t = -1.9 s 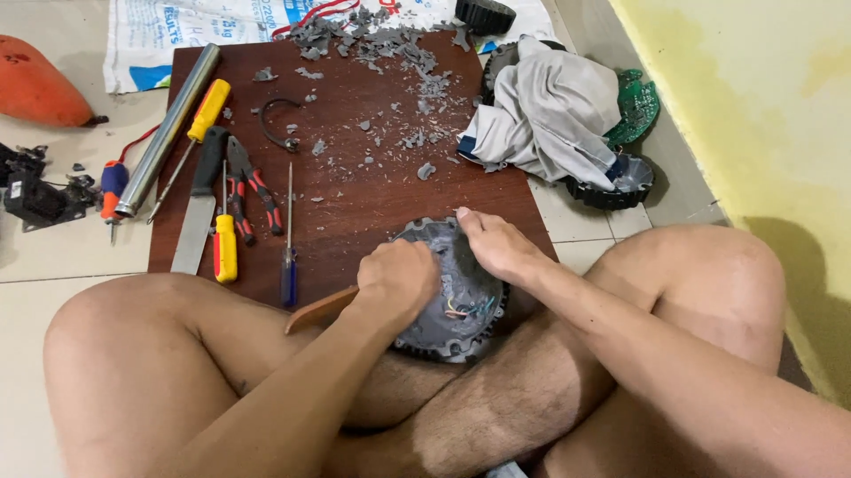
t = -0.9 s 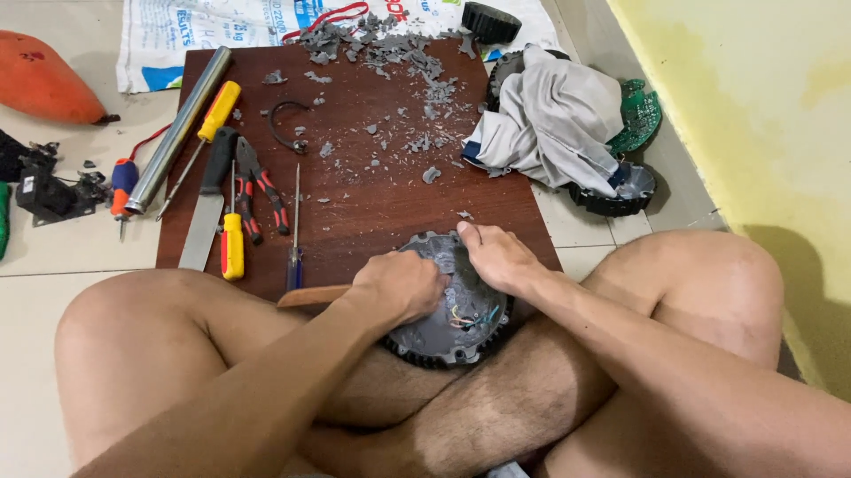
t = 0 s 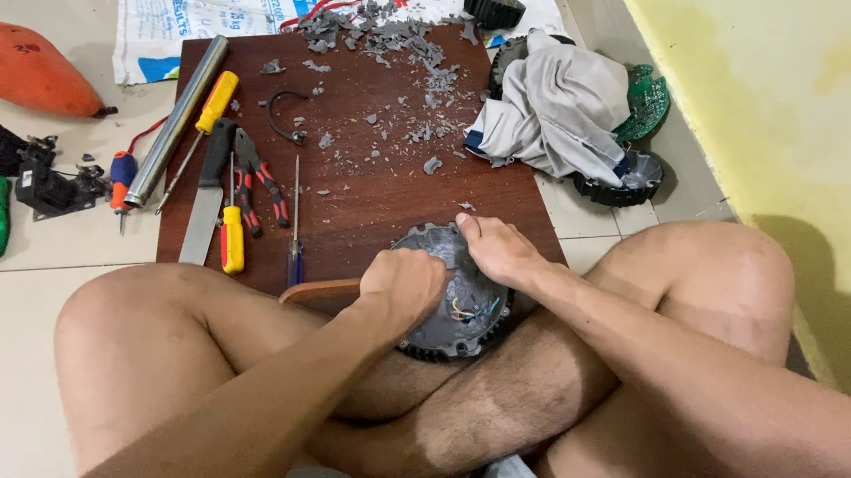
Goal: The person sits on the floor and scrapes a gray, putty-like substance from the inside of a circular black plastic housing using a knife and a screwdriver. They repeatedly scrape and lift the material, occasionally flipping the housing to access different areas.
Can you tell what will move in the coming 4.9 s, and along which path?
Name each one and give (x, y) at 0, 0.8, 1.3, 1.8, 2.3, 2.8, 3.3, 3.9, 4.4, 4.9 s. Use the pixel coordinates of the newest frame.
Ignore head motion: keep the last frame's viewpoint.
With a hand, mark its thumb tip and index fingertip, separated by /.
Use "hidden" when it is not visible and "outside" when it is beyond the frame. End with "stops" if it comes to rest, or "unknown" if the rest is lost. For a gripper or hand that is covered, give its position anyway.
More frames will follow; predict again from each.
round black housing with gray putty and wires: (448, 292) (442, 287) (446, 289) (445, 289) (438, 290) (436, 288) (441, 258) (424, 230) stops
wooden-handled knife: (350, 285) (346, 277) (348, 277) (339, 295) (364, 298) (352, 306) hidden hidden hidden (354, 279)
left hand: (427, 273)/(418, 282) (422, 270)/(417, 277) (417, 268)/(411, 275) (421, 271)/(412, 278) (442, 284)/(439, 289) (439, 285)/(429, 288) (444, 269)/(427, 264) (450, 251)/(442, 260) (456, 267)/(447, 267) (438, 263)/(438, 261)
right hand: (463, 217)/(459, 236) (456, 212)/(465, 235) (458, 214)/(462, 234) (460, 210)/(474, 235) (465, 214)/(479, 242) (471, 215)/(480, 236) (473, 197)/(488, 220) (471, 186)/(488, 198) (474, 186)/(487, 200) (473, 184)/(479, 198)

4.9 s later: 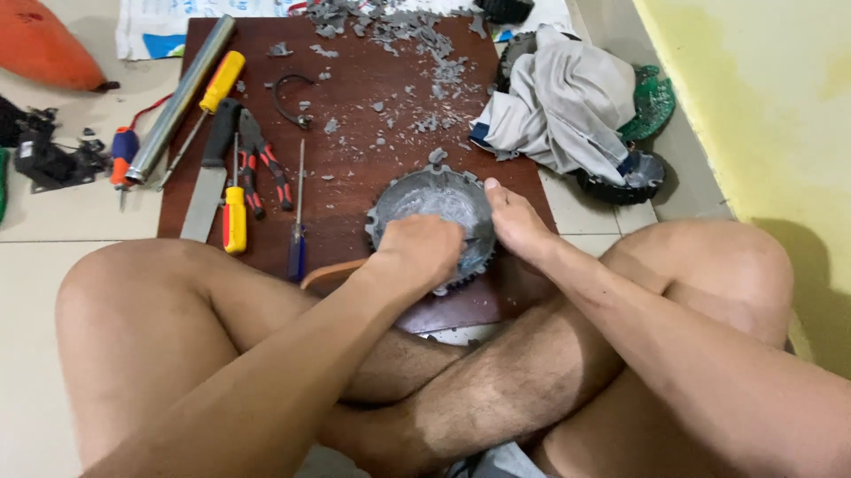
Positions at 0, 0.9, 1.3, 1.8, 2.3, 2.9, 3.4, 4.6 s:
round black housing with gray putty and wires: (433, 223) (442, 279) (441, 277) (441, 280) (439, 281) (445, 284) stops
wooden-handled knife: (356, 267) (373, 239) (375, 233) (370, 226) (354, 239) (355, 261) (357, 270) (366, 263)
left hand: (442, 254)/(441, 253) (458, 257)/(447, 257) (447, 255)/(445, 259) (437, 253)/(431, 265) (421, 246)/(420, 259) (423, 267)/(423, 276) (424, 263)/(425, 272) (436, 263)/(437, 278)
right hand: (480, 177)/(485, 192) (459, 204)/(466, 229) (460, 207)/(468, 231) (459, 209)/(465, 231) (461, 208)/(467, 232) (458, 207)/(462, 232) (468, 203)/(467, 216) (468, 203)/(468, 216)

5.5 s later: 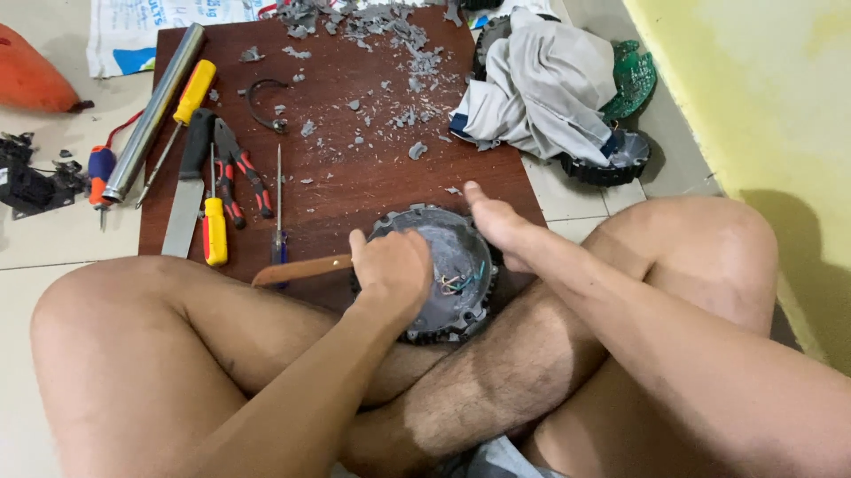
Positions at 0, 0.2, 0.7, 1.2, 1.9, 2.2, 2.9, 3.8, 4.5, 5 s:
wooden-handled knife: (339, 263) (338, 264) (337, 282) (336, 300) (335, 299) (342, 284) (338, 281) (346, 290) (327, 278) (335, 270)
left hand: (404, 248)/(407, 263) (397, 239)/(402, 239) (406, 244)/(403, 248) (411, 247)/(409, 254) (417, 239)/(405, 250) (414, 243)/(406, 253) (402, 236)/(401, 247) (411, 246)/(410, 255) (417, 240)/(405, 251) (419, 242)/(419, 253)
right hand: (472, 182)/(479, 211) (465, 188)/(477, 211) (456, 198)/(469, 225) (462, 195)/(466, 221) (460, 197)/(463, 222) (460, 193)/(460, 214) (455, 190)/(459, 208) stops

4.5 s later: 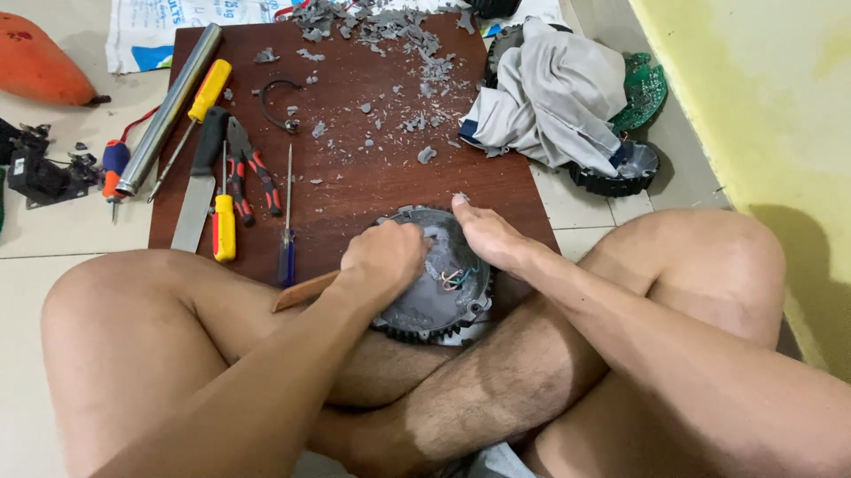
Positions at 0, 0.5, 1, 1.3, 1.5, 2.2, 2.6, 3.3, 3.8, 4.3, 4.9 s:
round black housing with gray putty and wires: (428, 274) (431, 274) (438, 235) (438, 230) (443, 234) (435, 247) (442, 247) (442, 251) (441, 252) (441, 266) (445, 265)
wooden-handled knife: (330, 280) (337, 273) (351, 201) (309, 255) (324, 253) stops
stubby blue and orange screwdriver: (113, 170) (113, 170) (113, 170) (113, 170) (113, 170) (109, 176) (134, 167) (432, 235) (457, 246) (458, 257) hidden
left hand: (420, 245)/(407, 255) (421, 247)/(420, 257) (348, 211)/(352, 205) (255, 220)/(255, 210) (180, 222)/(177, 211) (137, 221)/(122, 224) (90, 145)/(91, 155) (455, 271)/(426, 250) (468, 264)/(460, 242) (462, 269)/(461, 260) (471, 269)/(472, 256)
right hand: (455, 200)/(457, 219) (453, 198)/(457, 218) (478, 213)/(492, 198) (474, 214)/(486, 202) (470, 213)/(482, 204) (487, 171)/(490, 207) (493, 175)/(499, 205) (477, 171)/(487, 209) (470, 185)/(476, 202) (469, 194)/(482, 220) (472, 203)/(485, 224)

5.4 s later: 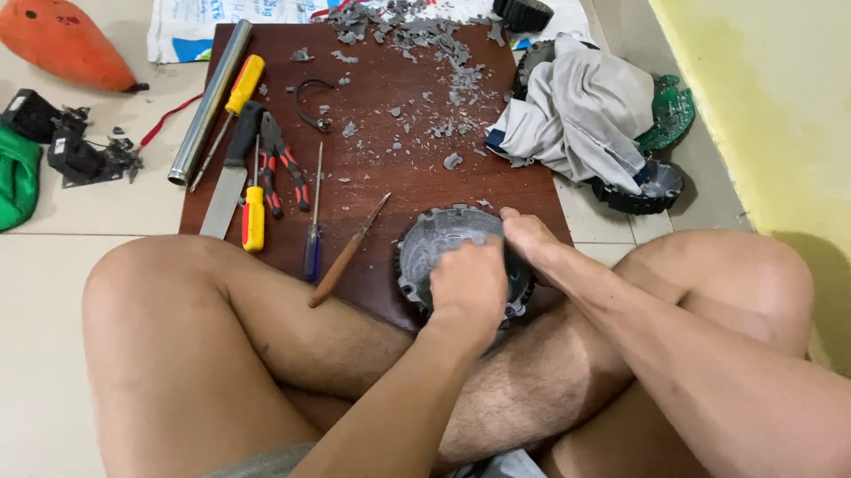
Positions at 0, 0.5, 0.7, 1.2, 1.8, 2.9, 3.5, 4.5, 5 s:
left hand: (482, 266)/(489, 255) (482, 268)/(490, 269) (478, 277)/(487, 271) (463, 250)/(469, 246) (484, 270)/(490, 268) (480, 263)/(486, 263) (484, 261)/(487, 259) (464, 285)/(472, 274) (455, 275)/(451, 256)

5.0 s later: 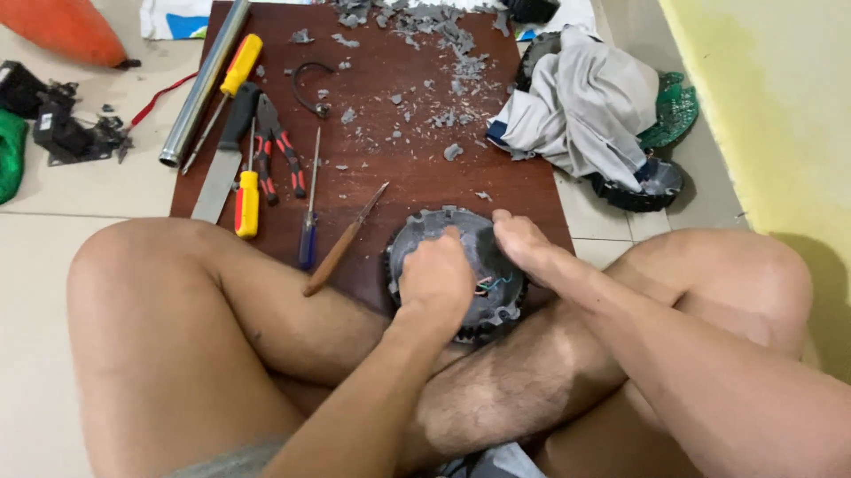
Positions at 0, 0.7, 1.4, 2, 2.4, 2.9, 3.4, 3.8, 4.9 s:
left hand: (454, 266)/(450, 246) (455, 268)/(459, 262) (460, 272)/(467, 261) (449, 260)/(455, 255) (451, 262)/(462, 258) (463, 271)/(471, 270) (466, 276)/(470, 274) (478, 286)/(482, 288) (487, 307)/(488, 297)

